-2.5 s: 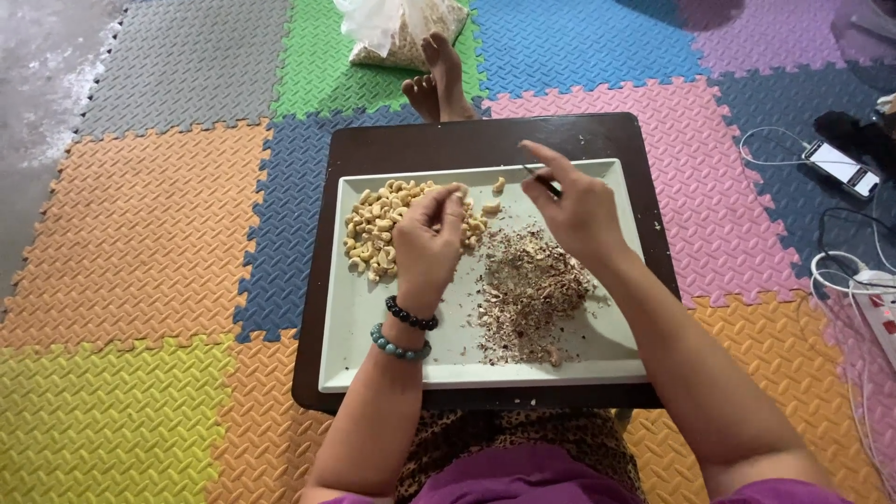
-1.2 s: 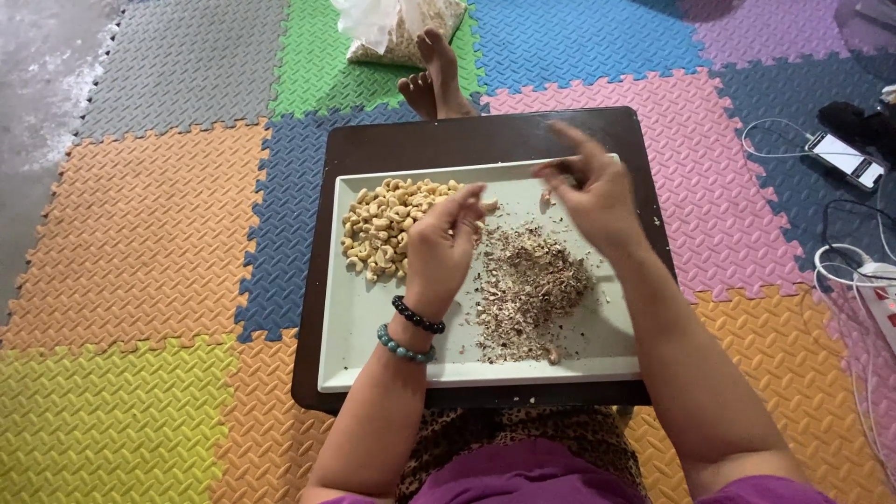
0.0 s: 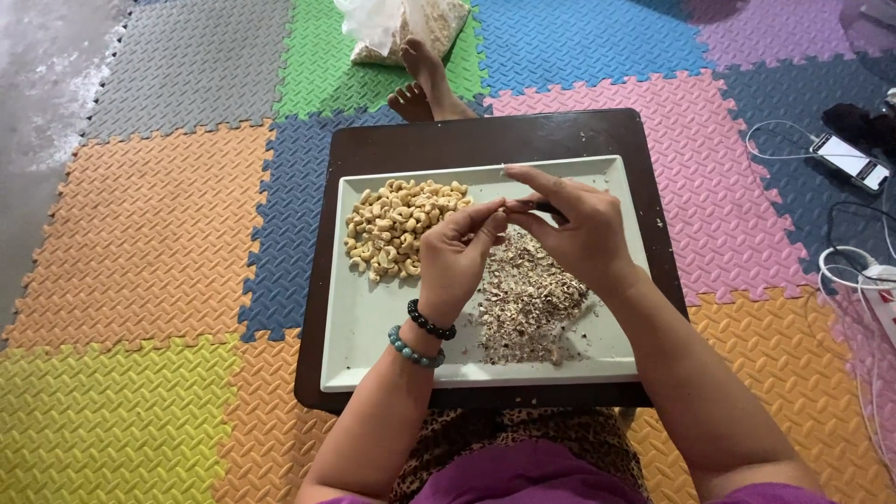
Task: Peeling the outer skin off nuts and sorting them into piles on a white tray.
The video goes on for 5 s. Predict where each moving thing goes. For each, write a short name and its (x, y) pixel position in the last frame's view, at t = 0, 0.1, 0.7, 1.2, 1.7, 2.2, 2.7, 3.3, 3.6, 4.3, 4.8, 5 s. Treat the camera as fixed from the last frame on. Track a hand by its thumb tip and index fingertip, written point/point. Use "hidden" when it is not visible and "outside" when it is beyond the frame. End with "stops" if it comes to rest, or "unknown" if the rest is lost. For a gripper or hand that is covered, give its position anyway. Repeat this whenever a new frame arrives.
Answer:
small dark knife: (540, 207) (549, 204) (548, 205) (558, 219) (554, 217) (542, 219) (546, 225) (542, 222) (545, 218) (544, 222) (547, 220) (551, 215)
cashew with brown skin: (505, 207) (505, 210) (504, 210) (509, 214) (472, 197) (492, 196) (492, 199) (492, 200) (496, 205) stops
left hand: (501, 218)/(502, 201) (499, 217)/(503, 202) (495, 214)/(498, 205) (498, 217)/(502, 210) (469, 197)/(476, 186) (487, 212)/(484, 186) (488, 213)/(487, 190) stops
right hand: (505, 211)/(508, 167) (501, 217)/(509, 169) (504, 223)/(519, 157) (510, 219)/(515, 176) (523, 205)/(504, 173) (501, 217)/(500, 185) (499, 212)/(498, 189) (501, 214)/(500, 194) (506, 208)/(503, 194) (508, 221)/(501, 192) (510, 211)/(507, 198) (515, 209)/(508, 193)

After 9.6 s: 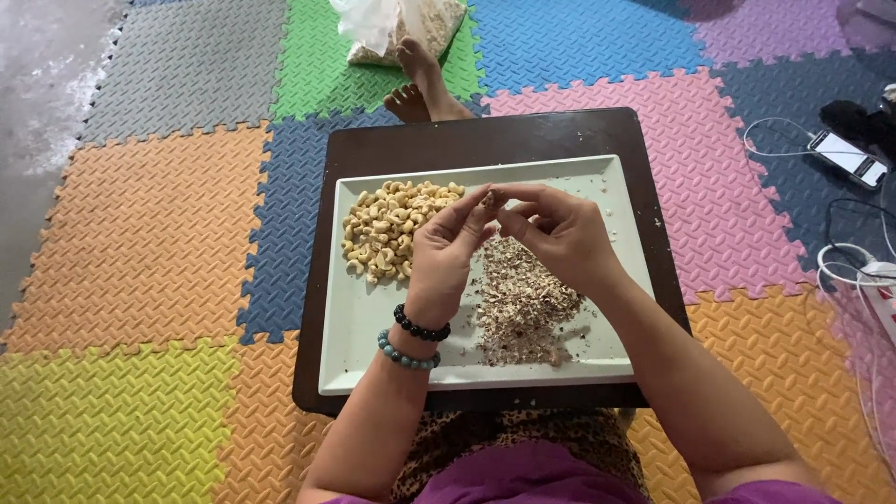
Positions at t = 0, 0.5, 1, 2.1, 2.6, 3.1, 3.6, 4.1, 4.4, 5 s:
small dark knife: (540, 221) (544, 224) (546, 214) (538, 220) (536, 223) (539, 228) (537, 221) (539, 229) (617, 251) (541, 221)
left hand: (483, 211)/(488, 188) (482, 213)/(490, 193) (483, 212)/(491, 195) (476, 208)/(481, 186) (479, 210)/(486, 199) (477, 210)/(486, 202) (476, 208)/(485, 203) (476, 211)/(486, 210) (480, 211)/(489, 210) (473, 208)/(475, 193)

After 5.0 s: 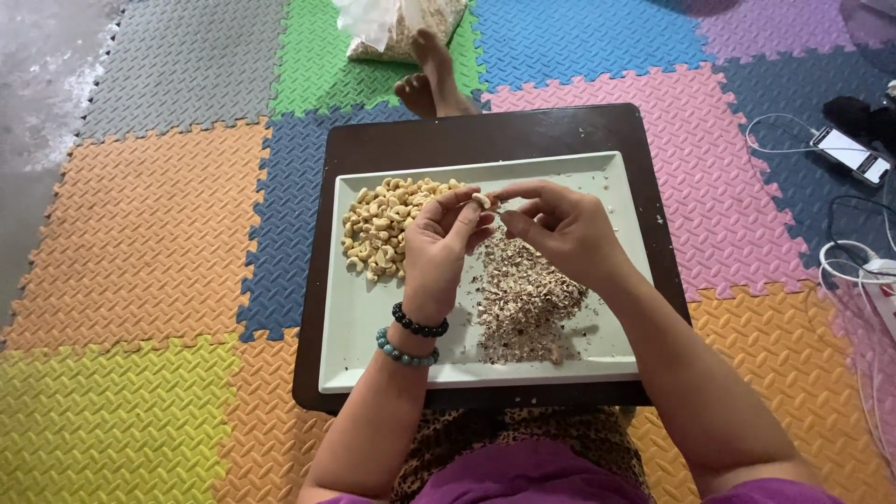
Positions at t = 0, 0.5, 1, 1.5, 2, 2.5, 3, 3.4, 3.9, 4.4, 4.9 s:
small dark knife: (542, 218) (541, 216) (541, 220) (540, 225) (622, 242) (539, 217) (537, 221) (542, 221) (543, 216) (546, 221) (541, 223)
left hand: (473, 205)/(475, 190) (471, 198)/(482, 186) (473, 207)/(483, 192) (480, 210)/(486, 194) (483, 212)/(492, 208) (484, 211)/(489, 199) (485, 210)/(482, 192) (488, 214)/(482, 194) (489, 214)/(487, 197) (491, 219)/(492, 204) (486, 208)/(484, 189)

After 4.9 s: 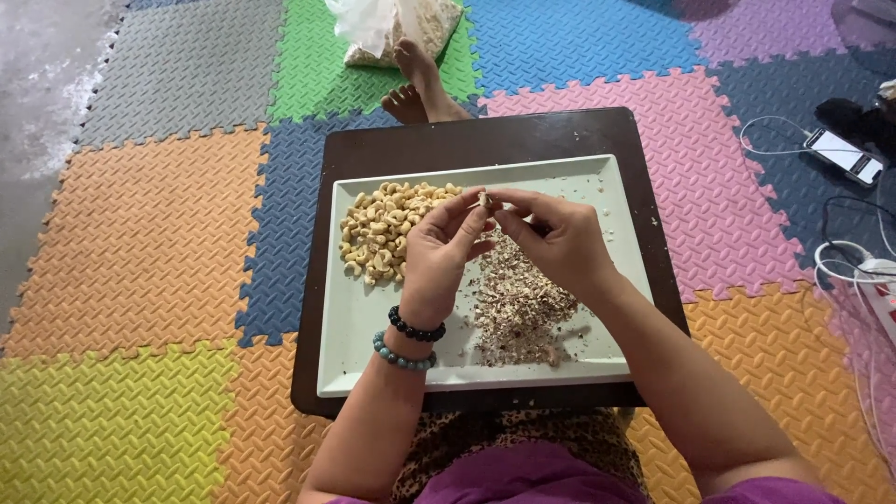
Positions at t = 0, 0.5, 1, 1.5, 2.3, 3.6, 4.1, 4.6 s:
small dark knife: (538, 224) (542, 221) (543, 223) (543, 220) (539, 228) (545, 213) (547, 220) (621, 250)
right hand: (497, 208)/(491, 188) (503, 207)/(497, 192) (503, 205)/(494, 193) (504, 205)/(496, 196) (504, 211)/(495, 195) (509, 207)/(502, 194) (510, 212)/(500, 192) (514, 199)/(500, 189)

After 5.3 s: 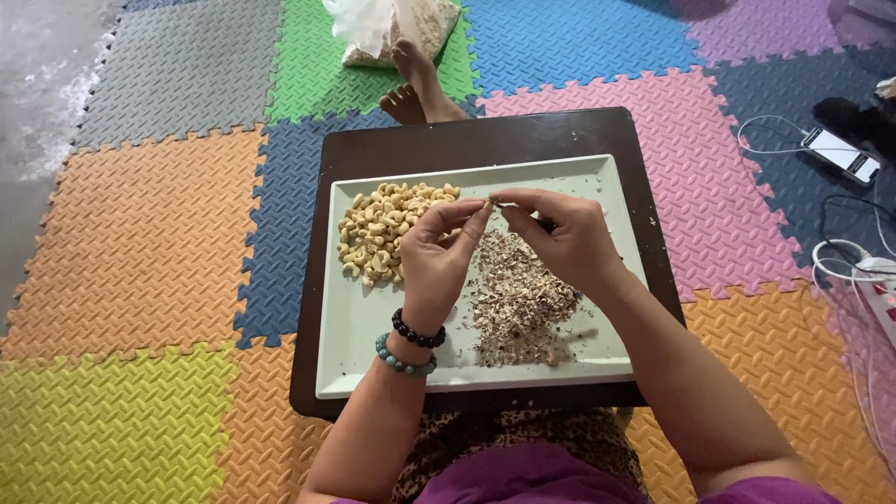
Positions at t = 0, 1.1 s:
small dark knife: (545, 223) (619, 245)
left hand: (487, 211)/(481, 208) (469, 216)/(478, 215)

